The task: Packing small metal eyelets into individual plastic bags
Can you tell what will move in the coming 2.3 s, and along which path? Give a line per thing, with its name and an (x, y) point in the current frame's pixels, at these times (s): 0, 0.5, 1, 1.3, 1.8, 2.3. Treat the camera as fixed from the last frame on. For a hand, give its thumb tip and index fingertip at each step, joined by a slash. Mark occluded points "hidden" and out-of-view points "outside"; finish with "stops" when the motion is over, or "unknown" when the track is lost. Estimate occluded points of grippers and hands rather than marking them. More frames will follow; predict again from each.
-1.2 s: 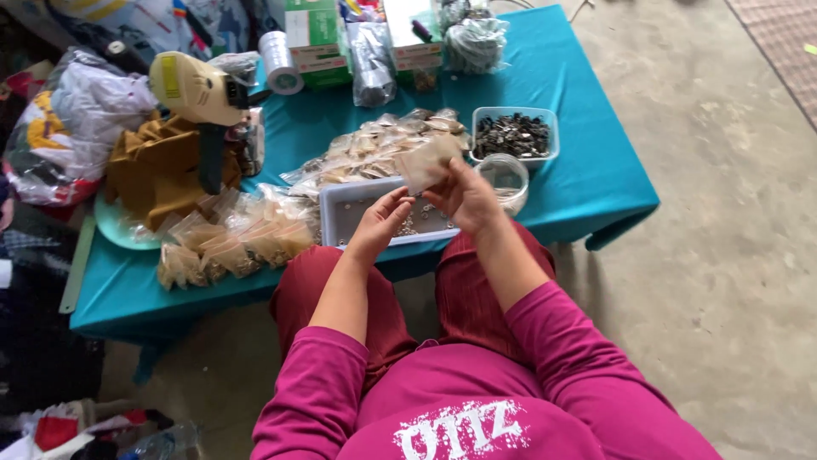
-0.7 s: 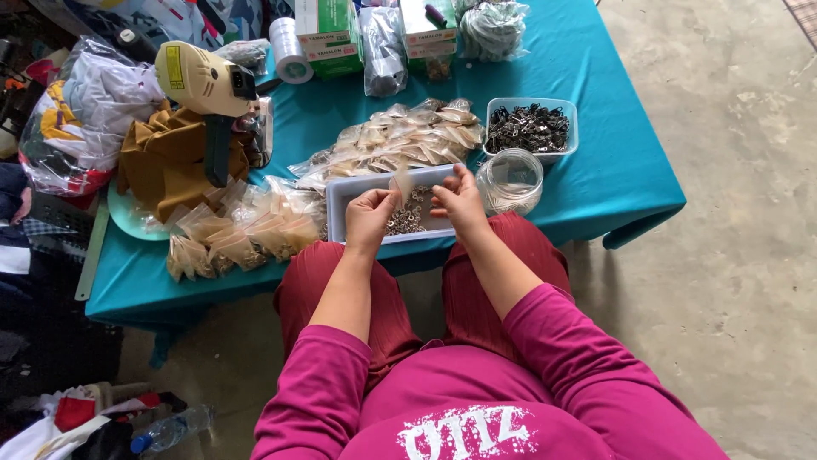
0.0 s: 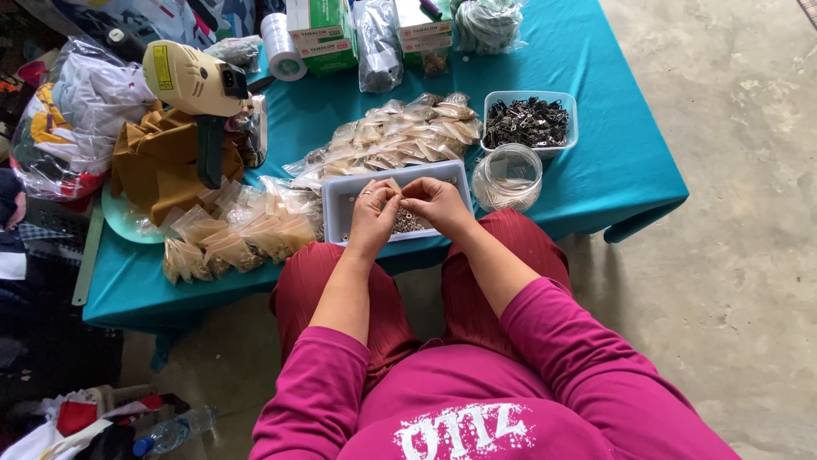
small translucent plastic bag: (393, 189) (398, 196) (402, 215) (408, 211) (408, 221) (397, 236)
left hand: (400, 194)/(401, 201) (393, 205)/(393, 208) (393, 208)/(392, 212) (409, 205)/(411, 193) (421, 231)/(416, 226) (416, 221)/(407, 226)
right hand: (400, 203)/(400, 188) (413, 202)/(410, 194) (414, 218)/(408, 215) (407, 214)/(404, 210) (404, 235)/(406, 232) (406, 224)/(397, 226)

